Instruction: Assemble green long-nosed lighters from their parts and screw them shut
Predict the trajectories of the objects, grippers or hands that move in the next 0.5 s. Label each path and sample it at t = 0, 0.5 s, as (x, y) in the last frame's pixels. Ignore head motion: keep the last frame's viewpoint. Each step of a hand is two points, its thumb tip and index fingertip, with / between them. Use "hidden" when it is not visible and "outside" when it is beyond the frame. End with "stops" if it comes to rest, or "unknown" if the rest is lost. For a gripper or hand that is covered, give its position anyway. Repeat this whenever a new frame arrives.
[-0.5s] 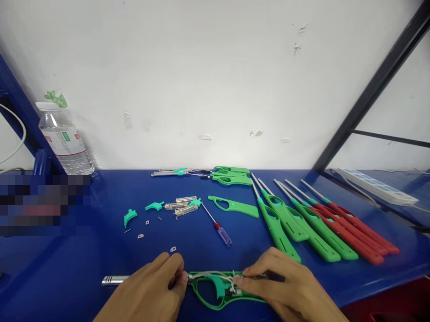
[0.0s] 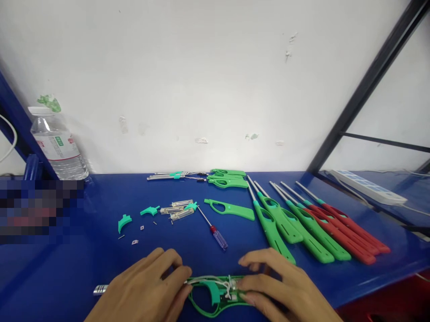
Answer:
right hand: (245, 291)/(236, 290) (225, 311)/(216, 281)

